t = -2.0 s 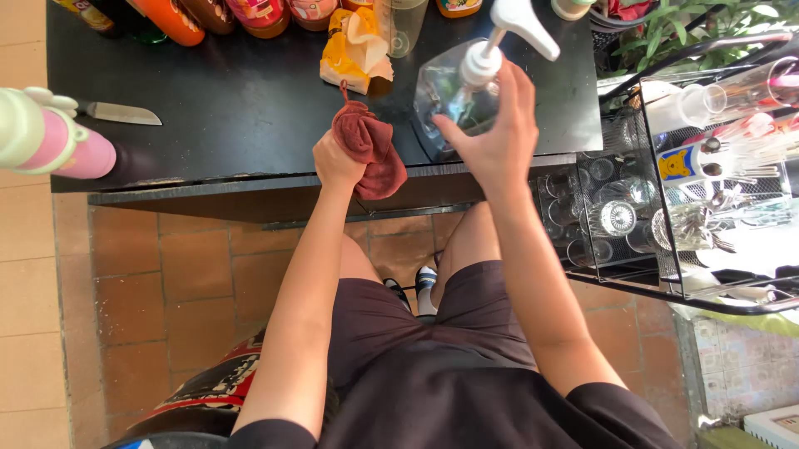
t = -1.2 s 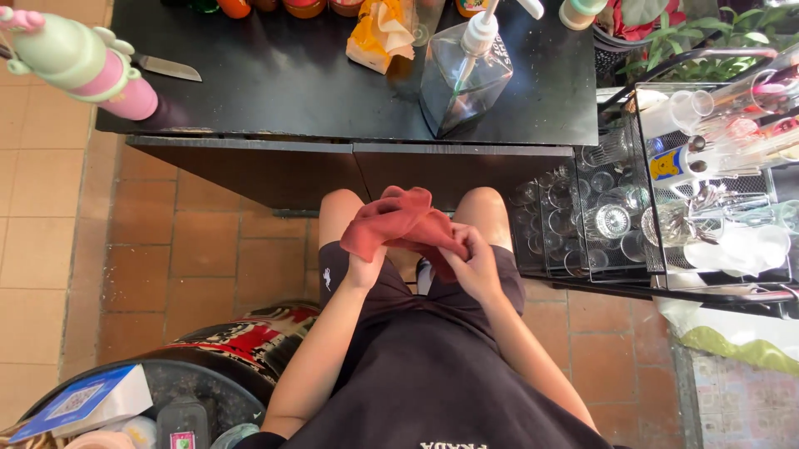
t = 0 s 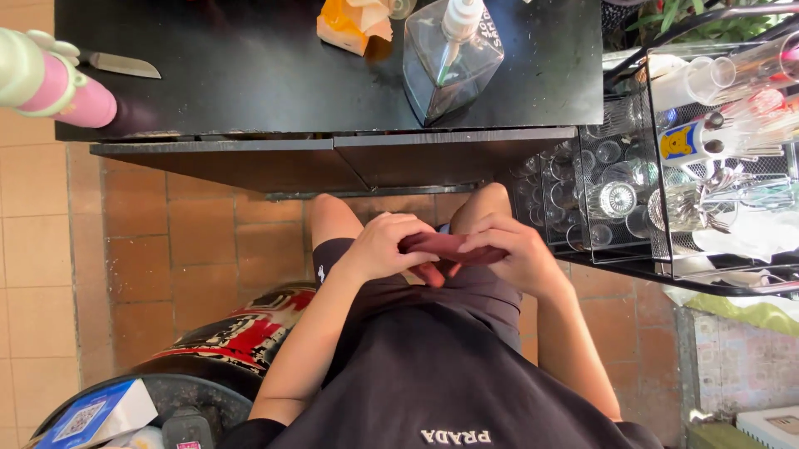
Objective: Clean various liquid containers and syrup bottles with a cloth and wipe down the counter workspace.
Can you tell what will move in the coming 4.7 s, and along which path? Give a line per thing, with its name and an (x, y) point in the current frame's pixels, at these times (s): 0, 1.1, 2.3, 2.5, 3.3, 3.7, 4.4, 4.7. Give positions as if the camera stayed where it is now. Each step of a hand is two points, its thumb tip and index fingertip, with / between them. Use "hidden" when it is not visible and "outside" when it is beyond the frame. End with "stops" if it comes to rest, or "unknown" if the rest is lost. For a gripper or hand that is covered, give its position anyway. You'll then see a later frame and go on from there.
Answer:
dark red cloth: (447, 249) (444, 58) (444, 40) (435, 59) (435, 45) (437, 51) (411, 87) (408, 86)
clear pump bottle of green syrup: (451, 60) (451, 60) (435, 50) (439, 49) (434, 62) (438, 56) (428, 53) (425, 50)
left hand: (429, 261)/(433, 239) outside (471, 32)/outside (457, 23)/outside (449, 36)/(454, 5) (460, 42)/(454, 15) (451, 98)/(368, 41) (456, 93)/(372, 41)
right hand: (478, 262)/(465, 250) (465, 72)/(489, 44) (428, 102)/(461, 43) (430, 111)/(462, 54) (439, 113)/(446, 78) (427, 122)/(440, 61) (419, 110)/(451, 76) (420, 112)/(444, 79)

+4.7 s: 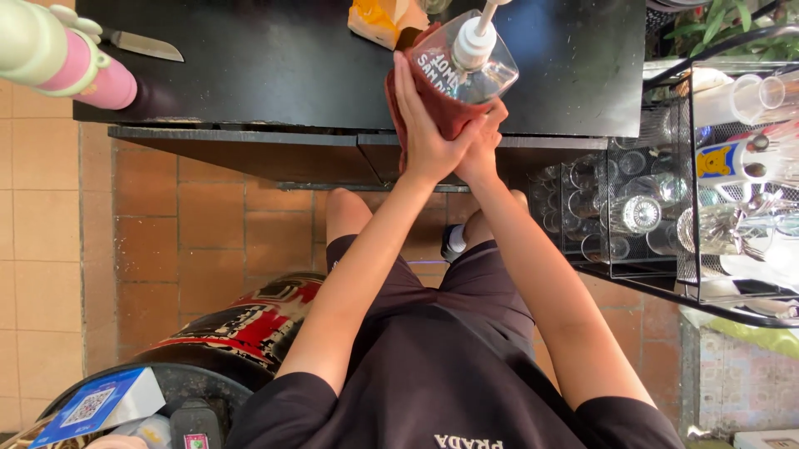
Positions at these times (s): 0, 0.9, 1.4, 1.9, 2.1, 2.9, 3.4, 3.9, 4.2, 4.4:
dark red cloth: (437, 106) (401, 99) (390, 116) (460, 194) (495, 193) (478, 53) (407, 49) (495, 86) (477, 137) (491, 178)
clear pump bottle of green syrup: (459, 72) (457, 72) (437, 80) (437, 80) (437, 80) (426, 48) (447, 38) (433, 53) (438, 62) (445, 80)
left hand: (486, 115)/(404, 58) (443, 123)/(402, 85) (464, 140)/(413, 113) (417, 196)/(428, 154) (433, 146)/(371, 82) (452, 111)/(389, 48) (441, 73)/(415, 42) (449, 104)/(395, 42) (448, 107)/(394, 42) (446, 125)/(400, 56)
right hand: (442, 123)/(469, 91) (433, 127)/(475, 106) (403, 182)/(428, 158) (480, 210)/(474, 198) (521, 179)/(513, 163) (449, 93)/(471, 39) (364, 84)/(369, 48) (453, 132)/(464, 98) (459, 175)/(466, 170) (471, 226)/(480, 198)

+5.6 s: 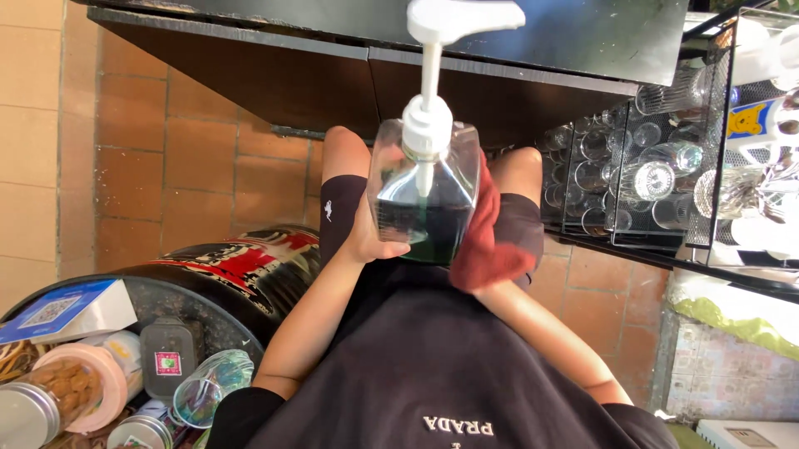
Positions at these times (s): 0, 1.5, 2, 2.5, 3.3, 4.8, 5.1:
dark red cloth: (484, 237) (442, 237) (492, 218) (482, 195) (494, 183) (500, 220) (507, 236)
clear pump bottle of green syrup: (424, 193) (504, 208) (440, 244) (434, 244) (434, 193) (441, 226) (447, 220)
left hand: (404, 245)/(395, 150) (415, 183)/(427, 115) (401, 244)/(455, 197) (424, 231)/(432, 217) (391, 210)/(380, 195) (424, 211)/(419, 172) (412, 200)/(411, 163)
right hand: (464, 166)/(446, 166) (505, 232)/(498, 232) (469, 166)/(463, 168) (446, 156)/(446, 160) (494, 164)/(457, 146) (521, 209)/(465, 192) (500, 223)/(465, 199)

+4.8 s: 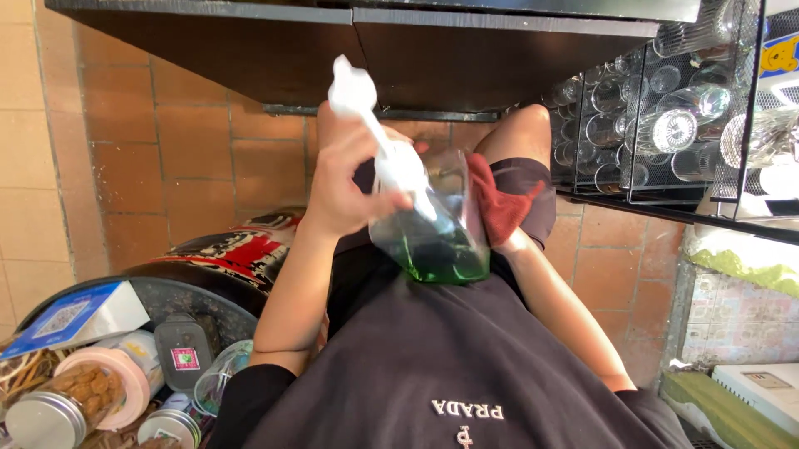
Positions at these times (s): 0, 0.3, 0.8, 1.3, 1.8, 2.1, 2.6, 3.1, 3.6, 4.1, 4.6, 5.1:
dark red cloth: (499, 203) (509, 219) (517, 225) (552, 199) (473, 203) (480, 191) (490, 146) (505, 187) (498, 263) (466, 223) (532, 227) (474, 162)
clear pump bottle of green syrup: (433, 222) (441, 213) (456, 213) (476, 202) (387, 175) (406, 185) (460, 234) (451, 230) (439, 218) (449, 209) (464, 215) (418, 187)
left hand: (413, 208)/(405, 165) (403, 194)/(400, 152) (440, 206)/(432, 141) (472, 257)/(439, 145) (331, 213)/(341, 95) (376, 201)/(362, 117) (448, 256)/(452, 166) (444, 246)/(441, 159) (448, 264)/(434, 140) (463, 244)/(443, 151) (453, 251)/(445, 146) (403, 223)/(370, 118)
right hand: (521, 190)/(461, 177) (500, 206)/(462, 183) (494, 205)/(483, 179) (483, 176)/(492, 148) (439, 198)/(450, 151) (447, 187)/(451, 131) (494, 147)/(474, 140) (448, 196)/(444, 137) (439, 320)/(457, 244) (403, 301)/(411, 227) (537, 268)/(507, 211) (513, 198)/(459, 126)

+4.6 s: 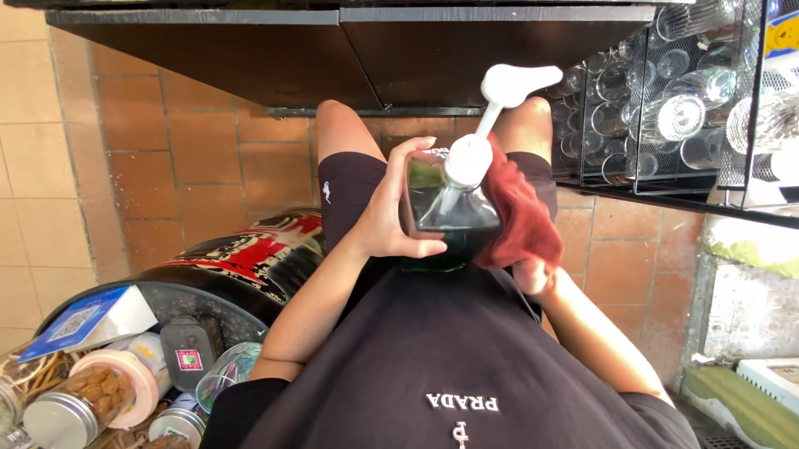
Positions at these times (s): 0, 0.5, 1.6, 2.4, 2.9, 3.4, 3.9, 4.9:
dark red cloth: (518, 218) (458, 155) (482, 155) (500, 163) (485, 179) (425, 218) (460, 99) (476, 177)
clear pump bottle of green syrup: (451, 210) (402, 183) (399, 126) (404, 139) (396, 171) (342, 121) (383, 157) (330, 140)
left hand: (441, 246)/(428, 140) (385, 219)/(352, 116) (411, 184)/(346, 109) (407, 196)/(331, 110) (382, 233)/(377, 137) (364, 202)/(338, 133) (372, 218)/(330, 146) (317, 184)/(266, 115)
right hand: (523, 260)/(493, 203) (496, 190)/(443, 119) (417, 253)/(441, 170) (420, 210)/(492, 120) (529, 220)/(474, 149) (503, 187)/(424, 181) (511, 134)/(422, 127) (442, 211)/(422, 136)

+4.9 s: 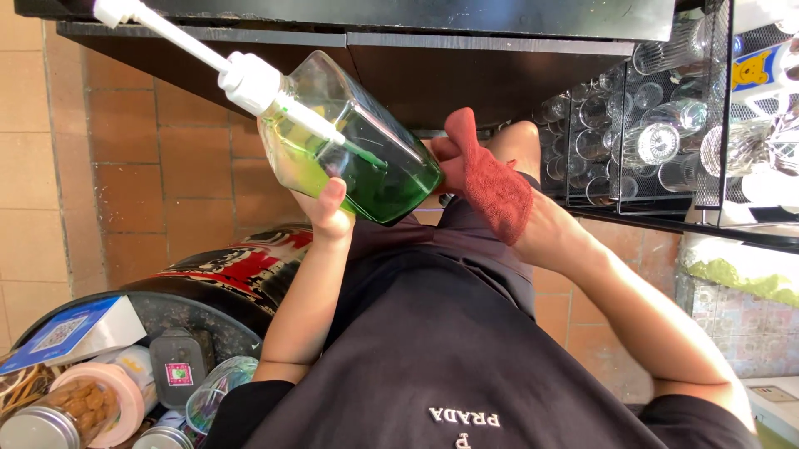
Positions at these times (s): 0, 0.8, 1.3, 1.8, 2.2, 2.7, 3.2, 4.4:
dark red cloth: (489, 181) (473, 225) (486, 144) (505, 142) (478, 205) (513, 169) (501, 248) (536, 194)
clear pump bottle of green syrup: (347, 143) (375, 145) (397, 151) (396, 155) (391, 147) (445, 198) (424, 228) (449, 220)
left hand: (335, 184)/(285, 118) (361, 192)/(314, 128) (390, 212)/(332, 135) (377, 212)/(325, 137) (378, 200)/(324, 129) (432, 243)/(402, 115) (367, 262)/(422, 119) (426, 277)/(413, 141)
right hand: (456, 212)/(440, 141) (431, 187)/(424, 115) (484, 182)/(448, 155) (487, 178)/(461, 142) (448, 197)/(466, 148) (479, 149)/(475, 117) (503, 159)/(461, 131) (457, 162)/(474, 136)

